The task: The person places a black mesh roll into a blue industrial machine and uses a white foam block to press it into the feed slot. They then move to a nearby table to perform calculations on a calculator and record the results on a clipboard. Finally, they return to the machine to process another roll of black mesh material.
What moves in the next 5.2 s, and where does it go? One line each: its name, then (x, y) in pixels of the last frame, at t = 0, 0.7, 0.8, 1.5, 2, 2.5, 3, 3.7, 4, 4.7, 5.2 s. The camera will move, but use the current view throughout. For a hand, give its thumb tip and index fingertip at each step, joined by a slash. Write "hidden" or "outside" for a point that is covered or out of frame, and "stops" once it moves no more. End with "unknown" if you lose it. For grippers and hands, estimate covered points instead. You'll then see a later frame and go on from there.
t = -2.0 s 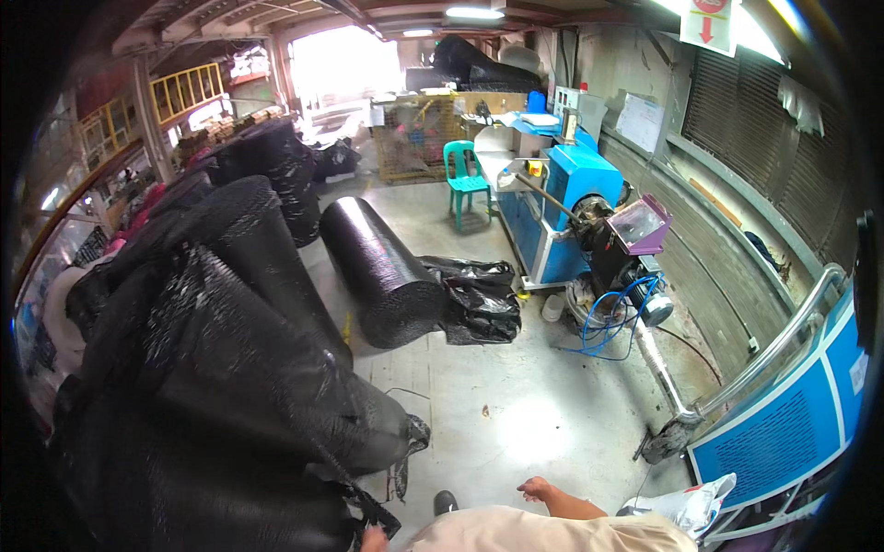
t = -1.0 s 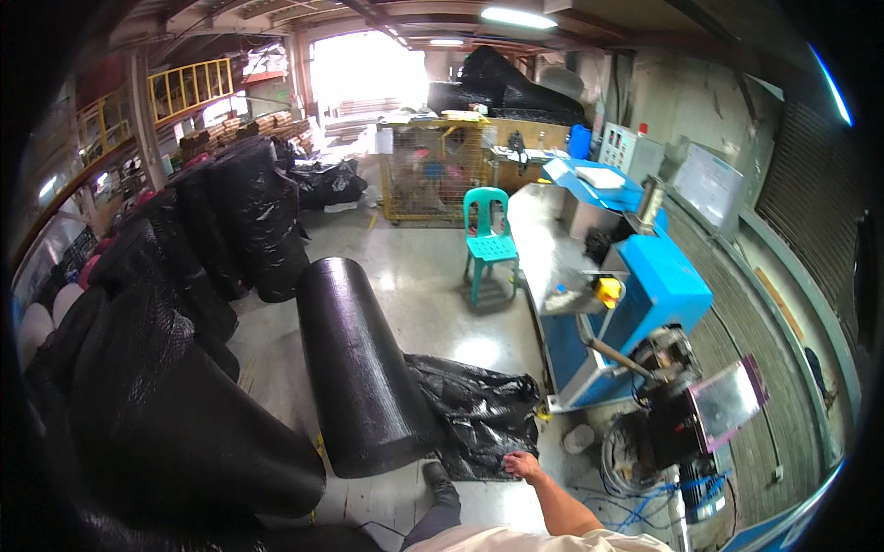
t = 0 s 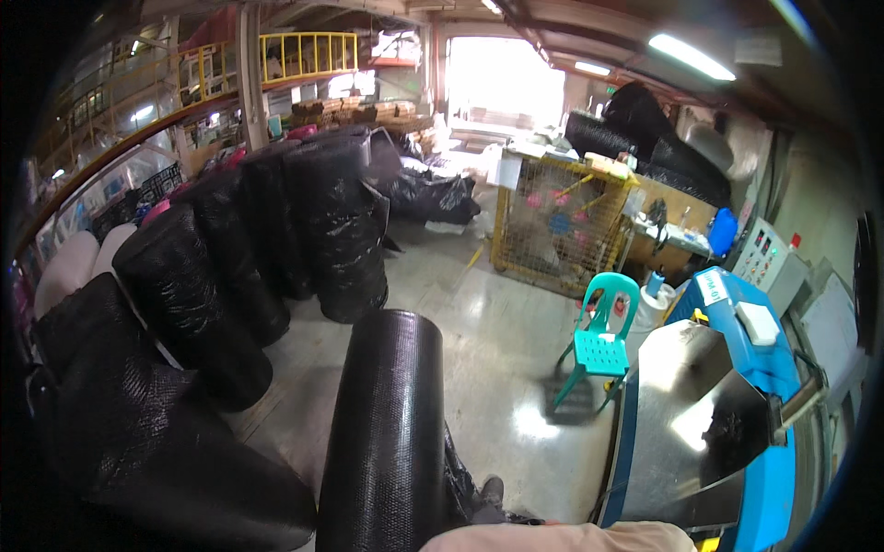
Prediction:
black bubble wrap sheet: (463, 494) (463, 494) (463, 494) (463, 494) (463, 494) (463, 494) outside (621, 493) (625, 435) (693, 332) (709, 161)
left hand: outside/(410, 551) (502, 420)/(487, 423) (509, 408)/(491, 413) (566, 367)/(558, 366) (630, 432)/(621, 431) (654, 438)/(648, 434) (662, 447)/(654, 444) (619, 475)/(621, 496) (592, 389)/(585, 405) (676, 386)/(681, 395) (767, 172)/(772, 168)
right hand: (530, 525)/(530, 526) (566, 470)/(561, 462) (563, 475)/(560, 474) (567, 436)/(557, 439) (506, 483)/(500, 475) outside/(480, 548) outside (606, 385)/(609, 404) (546, 466)/(522, 483) (628, 389)/(629, 398) (713, 350)/(743, 393)

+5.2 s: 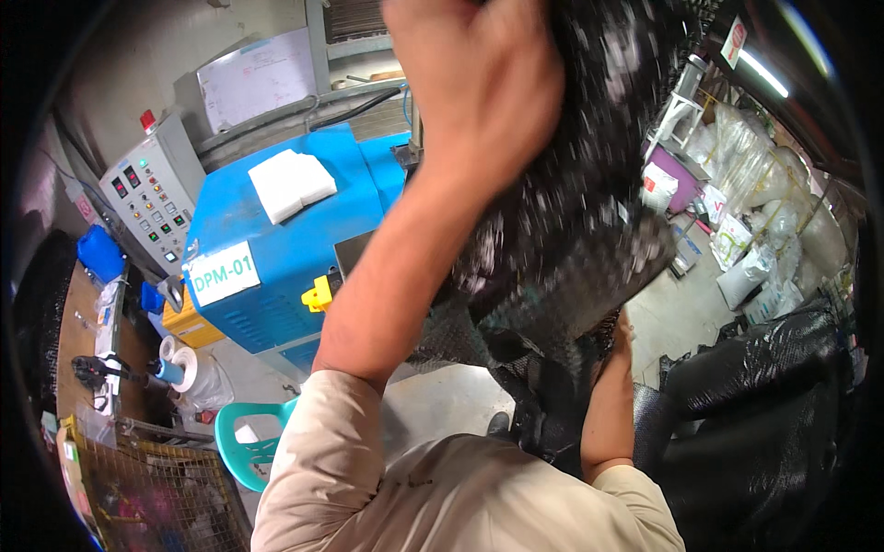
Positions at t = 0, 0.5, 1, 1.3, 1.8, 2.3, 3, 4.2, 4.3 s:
black bubble wrap sheet: (566, 235) (506, 254) (429, 247) (444, 279) (439, 282) (436, 288) (460, 280) (482, 278) (486, 284)
white foam block: (291, 184) (291, 184) (291, 184) (291, 184) (285, 154) (499, 228) (452, 202) (532, 229) (527, 233)
left hand: outside (453, 227)/(437, 241) (477, 321)/(470, 314) (457, 318)/(453, 310) (454, 323)/(450, 317) (448, 327)/(444, 321) (455, 296)/(433, 287) (455, 283)/(437, 279) (460, 279)/(452, 279)
right hand: (577, 282)/(607, 232) (550, 279)/(535, 252) (444, 297)/(426, 286) (377, 227)/(365, 209) (316, 165)/(320, 157) (531, 239)/(526, 232) (454, 212)/(467, 208) (567, 248)/(569, 240) (562, 252)/(563, 245)

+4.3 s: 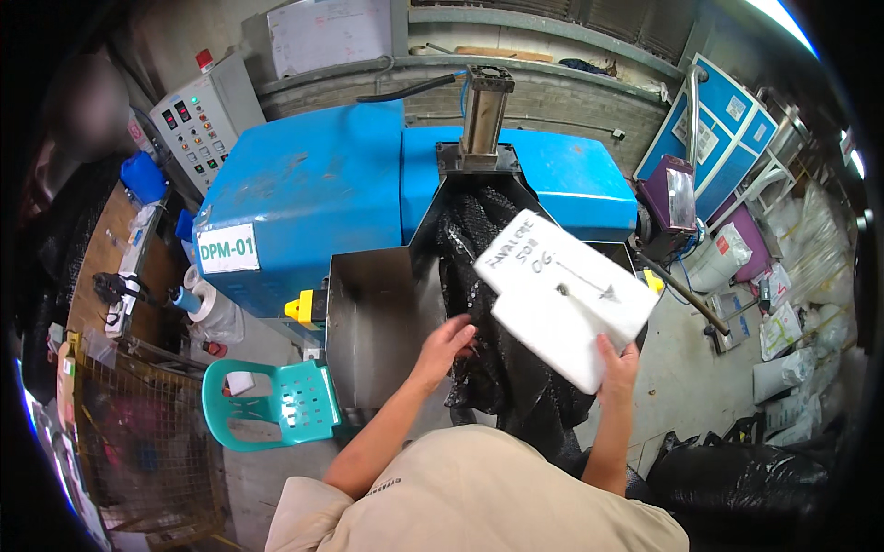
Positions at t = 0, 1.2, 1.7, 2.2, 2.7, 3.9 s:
black bubble wrap sheet: (500, 338) (520, 320) (499, 327) (500, 322) (493, 315) (494, 315)
white foam block: (566, 298) (515, 221) (484, 248) (485, 215) (513, 218) (483, 205)
left hand: (469, 328)/(464, 319) (468, 336)/(437, 324) (473, 360)/(470, 363) (475, 313)/(472, 304) (471, 337)/(470, 321) (464, 347)/(449, 343)
right hand: (597, 337)/(604, 324) (558, 257)/(557, 227) (519, 276)/(512, 247) (518, 244)/(515, 222) (544, 253)/(547, 227) (523, 229)/(514, 209)

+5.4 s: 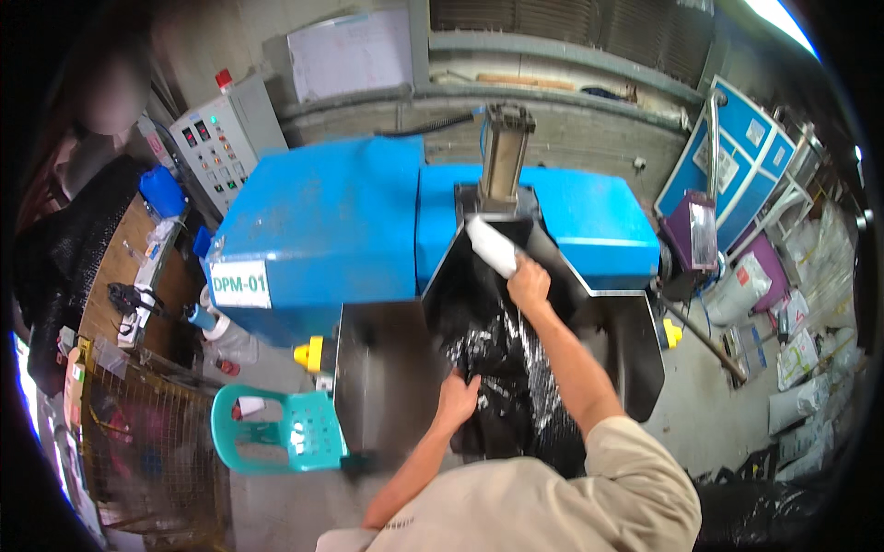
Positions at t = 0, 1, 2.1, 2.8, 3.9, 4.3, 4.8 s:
black bubble wrap sheet: (506, 370) (509, 365) (509, 365) (488, 364) (463, 375) hidden hidden
white foam block: (493, 247) (532, 270) (570, 306) (572, 291) (312, 212) (312, 207) (293, 213)
left hand: (475, 382)/(465, 375) (471, 379)/(461, 373) (468, 384)/(456, 375) (458, 409)/(427, 385) (336, 497)/(329, 492) (284, 515)/(285, 512) (195, 543)/(197, 540)
right hand: (517, 273)/(514, 262) (554, 314)/(560, 293) (584, 357)/(591, 340) (569, 349)/(585, 336) (346, 230)/(330, 212) (343, 215)/(332, 189) (193, 396)/(180, 375)

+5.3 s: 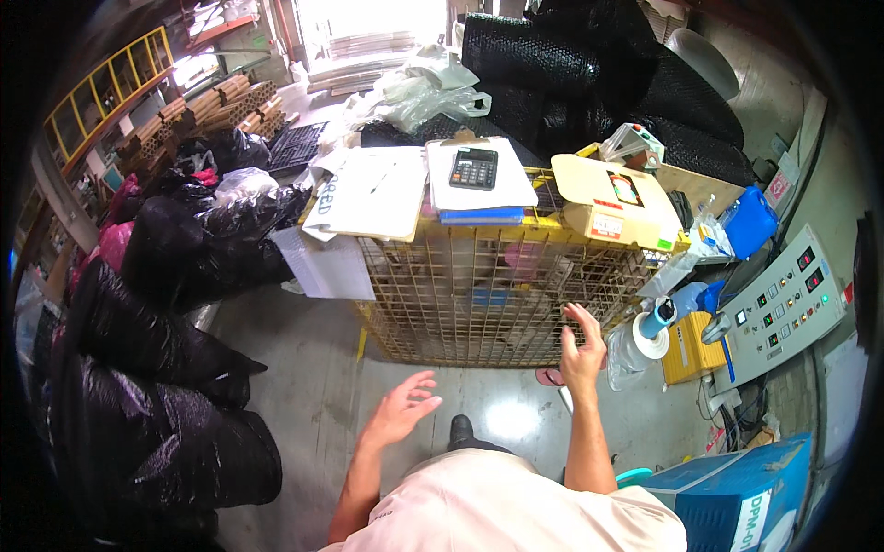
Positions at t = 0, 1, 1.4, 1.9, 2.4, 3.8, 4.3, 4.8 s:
left hand: (437, 403)/(431, 375) (368, 197)/(369, 171) (370, 209)/(371, 179) (383, 215)/(380, 182) (386, 221)/(389, 204) (392, 235)/(388, 220) unknown
right hand: (567, 331)/(572, 307) (539, 224)/(543, 207) (528, 206)/(530, 192) (529, 214)/(528, 200) (529, 215)/(529, 202) (530, 213)/(529, 200) (507, 191)/(499, 174) (486, 178)/(476, 158)

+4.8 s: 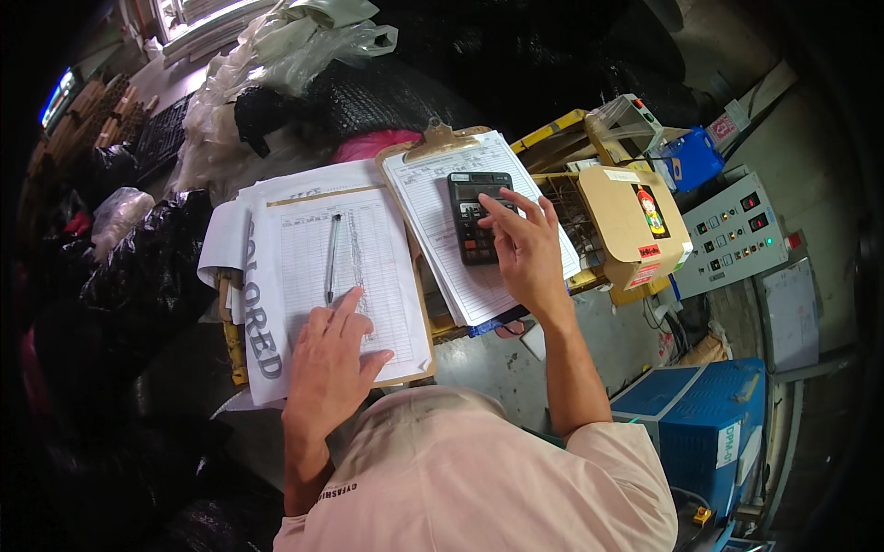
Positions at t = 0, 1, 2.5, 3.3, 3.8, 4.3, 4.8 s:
right hand: (504, 230)/(485, 198) (553, 240)/(550, 217) (541, 249)/(536, 225) (520, 251)/(506, 217) (517, 228)/(504, 190) (555, 247)/(553, 226) (555, 246)/(552, 225)

